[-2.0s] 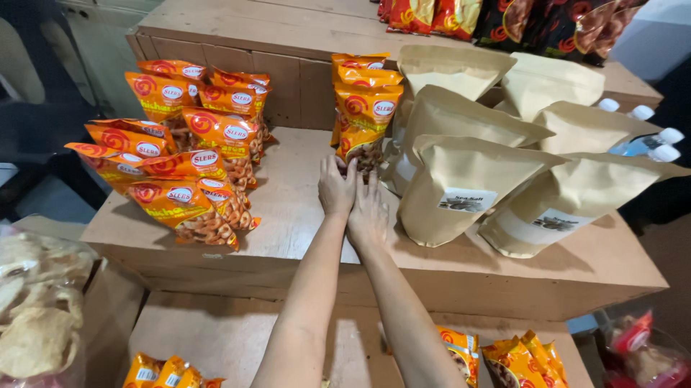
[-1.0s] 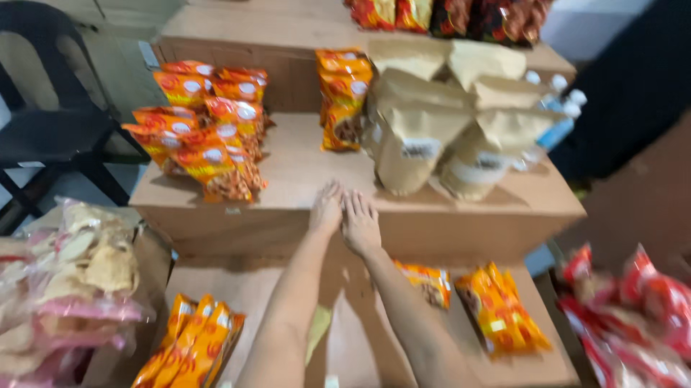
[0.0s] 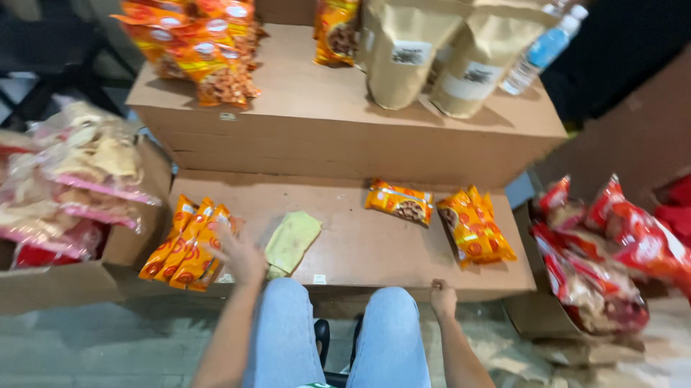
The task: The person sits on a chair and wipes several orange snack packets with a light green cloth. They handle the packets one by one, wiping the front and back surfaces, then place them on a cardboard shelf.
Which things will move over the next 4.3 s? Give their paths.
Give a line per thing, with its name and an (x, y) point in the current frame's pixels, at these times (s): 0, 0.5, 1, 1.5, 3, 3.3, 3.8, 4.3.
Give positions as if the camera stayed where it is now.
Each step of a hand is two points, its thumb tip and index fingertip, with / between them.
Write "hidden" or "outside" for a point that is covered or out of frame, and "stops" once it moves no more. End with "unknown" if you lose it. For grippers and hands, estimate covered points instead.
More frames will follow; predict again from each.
light green cloth: (292, 241) (292, 241) (292, 244) (342, 254) (327, 248) (359, 224) (381, 245) (397, 233)
bunch of three orange snack packets: (191, 244) (203, 240) (227, 245) (289, 220) (349, 233) (337, 244) (345, 247) (357, 241)
left hand: (261, 249)/(241, 220) (204, 259)/(161, 241) (231, 279)/(200, 240) (293, 244)/(266, 213) (332, 269)/(319, 254) (337, 267)/(315, 246) (341, 271)/(321, 245) (338, 279)/(327, 240)
right hand: (432, 288)/(434, 277) (301, 246)/(290, 231) (303, 266)/(284, 242) (350, 255)/(348, 246) (330, 265)/(327, 243) (364, 240)/(372, 217) (380, 247)/(387, 247) (393, 235)/(390, 227)

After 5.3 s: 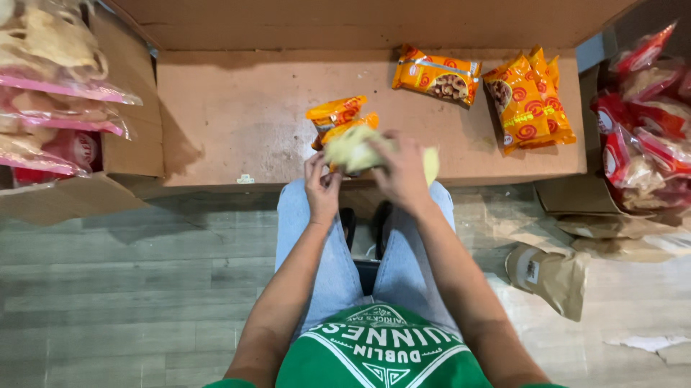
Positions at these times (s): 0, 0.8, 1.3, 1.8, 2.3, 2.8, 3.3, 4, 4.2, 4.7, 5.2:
light green cloth: (362, 152) (362, 161) (376, 174) (364, 144) (371, 144) (365, 155) (367, 161) (362, 161) (389, 134) (332, 116) (352, 113)
bunch of three orange snack packets: (341, 125) (349, 135) (354, 141) (352, 141) (353, 150) (347, 154) (334, 147) (323, 124) (341, 131) (358, 147) (347, 146)
left hand: (341, 170)/(335, 154) (348, 176)/(346, 160) (348, 162)/(341, 147) (339, 143)/(342, 137) (346, 147)/(347, 142) (349, 174)/(342, 170) (325, 156)/(320, 156) (323, 138)/(320, 121) (335, 145)/(333, 120) (333, 147)/(331, 154) (323, 147)/(322, 140)
right hand: (375, 175)/(369, 147) (371, 164)/(366, 154) (386, 183)/(374, 167) (374, 164)/(362, 144) (378, 145)/(367, 140) (366, 156)/(369, 144) (367, 164)/(364, 151) (366, 159)/(367, 145) (393, 125)/(400, 109) (337, 125)/(326, 105) (357, 121)/(355, 98)

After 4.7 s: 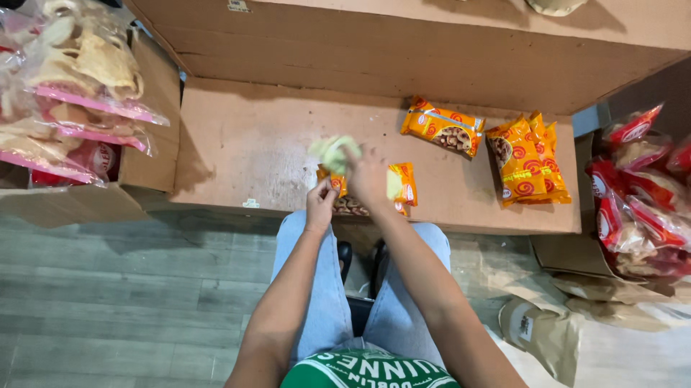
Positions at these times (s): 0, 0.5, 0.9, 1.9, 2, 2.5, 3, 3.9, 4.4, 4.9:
light green cloth: (343, 157) (362, 157) (383, 158) (392, 183) (396, 172) (339, 189) (351, 198) (374, 180) (411, 207) (390, 205)
bunch of three orange snack packets: (365, 189) (354, 187) (355, 193) (349, 182) (349, 177) (366, 169) (369, 165) (367, 165) (362, 170) (350, 170)
left hand: (341, 187)/(339, 193) (332, 186)/(332, 179) (332, 183)/(332, 178) (320, 164)/(325, 172) (322, 170)/(325, 170) (324, 178)/(320, 165) (341, 187)/(339, 175) (351, 191)/(349, 185) (373, 211)/(375, 166) (368, 214)/(374, 165)
right hand: (347, 166)/(339, 147) (366, 165)/(367, 144) (382, 158)/(388, 143) (400, 179)/(394, 157) (405, 175)/(408, 147) (339, 195)/(331, 174) (360, 202)/(350, 179) (389, 194)/(381, 172) (415, 190)/(401, 181) (392, 195)/(381, 182)

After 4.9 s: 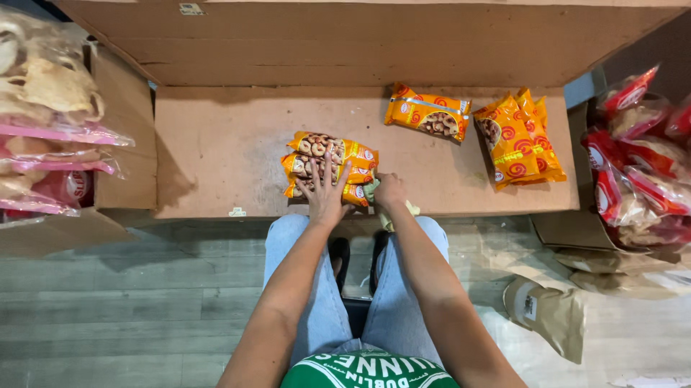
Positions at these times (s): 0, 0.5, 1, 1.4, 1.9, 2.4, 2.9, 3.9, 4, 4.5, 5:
light green cloth: (378, 198) (374, 164) (348, 141) (349, 146) (371, 163) (341, 161) (358, 179) (356, 207) (366, 176) (339, 201) (374, 181)
bunch of three orange snack packets: (331, 167) (323, 170) (320, 170) (318, 170) (322, 167) (310, 163) (317, 164) (327, 177) (328, 181) (323, 177) (332, 184)
left hand: (355, 210)/(356, 161) (354, 212)/(351, 165) (354, 207)/(354, 161) (354, 208)/(352, 164) (338, 206)/(336, 162) (349, 190)/(329, 164) (349, 180)/(283, 159) (329, 177)/(302, 160) (335, 173)/(307, 165) (325, 165)/(300, 158) (340, 182)/(310, 156)
right hand: (379, 188)/(367, 176) (383, 166)/(374, 150) (348, 140)/(347, 131) (348, 147)/(351, 135) (369, 143)/(373, 136) (342, 170)/(344, 145) (348, 160)/(358, 152) (344, 206)/(346, 182) (360, 167)/(365, 153) (349, 217)/(335, 191) (366, 165)/(368, 158)

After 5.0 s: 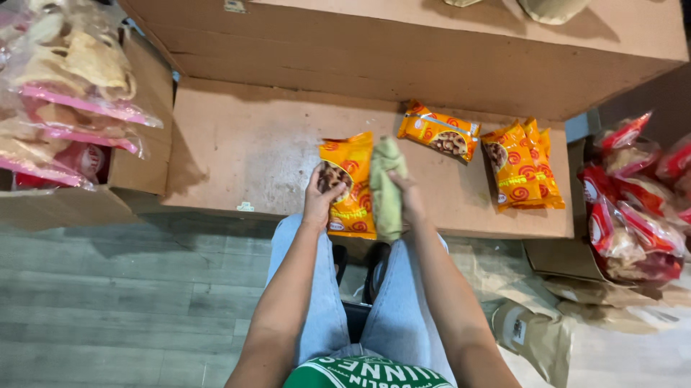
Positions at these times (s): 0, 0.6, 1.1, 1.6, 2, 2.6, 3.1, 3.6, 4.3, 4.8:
light green cloth: (387, 188) (360, 168) (395, 181) (383, 198) (381, 205) (349, 212) (380, 181) (373, 208) (380, 177) (396, 199)
bunch of three orange snack packets: (348, 185) (358, 205) (363, 184) (352, 176) (350, 170) (351, 169) (343, 166) (337, 161) (331, 162) (345, 160)
left hand: (357, 184)/(328, 157) (365, 212)/(357, 178) (355, 178)/(348, 170) (344, 175)/(338, 183) (344, 174)/(339, 191) (320, 164)/(347, 174) (327, 165)/(354, 179) (310, 164)/(338, 173) (305, 164)/(338, 170) (328, 170)/(343, 171)
right hand: (382, 171)/(383, 166) (345, 166)/(343, 160) (405, 157)/(404, 172) (371, 188)/(378, 188) (376, 196)/(380, 197) (349, 215)/(357, 188) (380, 181)/(393, 162) (376, 218)/(385, 196) (377, 178)/(388, 154) (406, 195)/(420, 181)

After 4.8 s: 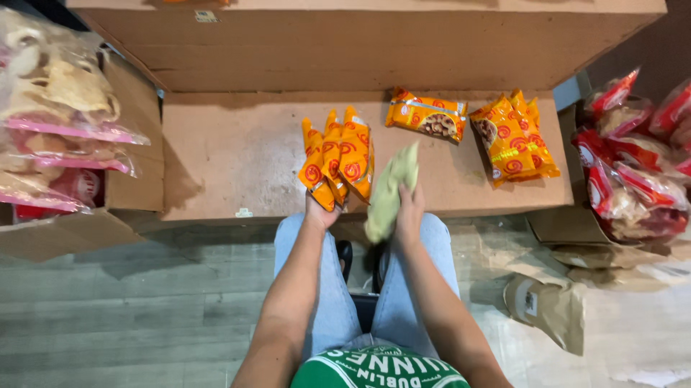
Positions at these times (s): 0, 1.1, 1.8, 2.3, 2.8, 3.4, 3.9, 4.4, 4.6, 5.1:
light green cloth: (392, 190) (364, 172) (378, 175) (391, 193) (383, 179) (347, 139) (355, 182) (376, 191) (373, 209) (407, 156)
bunch of three orange snack packets: (337, 157) (353, 174) (362, 170) (362, 169) (366, 172) (343, 172) (345, 161) (344, 170) (339, 166) (344, 174)
left hand: (321, 169)/(336, 168) (391, 215)/(359, 183) (386, 219)/(352, 186) (381, 199)/(365, 181) (363, 174)/(355, 173) (351, 182)/(317, 158) (334, 190)/(311, 162) (351, 171)/(317, 163) (337, 167)/(316, 166) (323, 174)/(343, 180)
right hand: (401, 184)/(414, 169) (358, 193)/(334, 181) (377, 195)/(367, 171) (375, 187)/(382, 170) (378, 199)/(380, 170) (351, 156)/(329, 135) (361, 205)/(339, 178) (370, 172)/(370, 176) (374, 188)/(367, 193) (360, 188)/(352, 138)

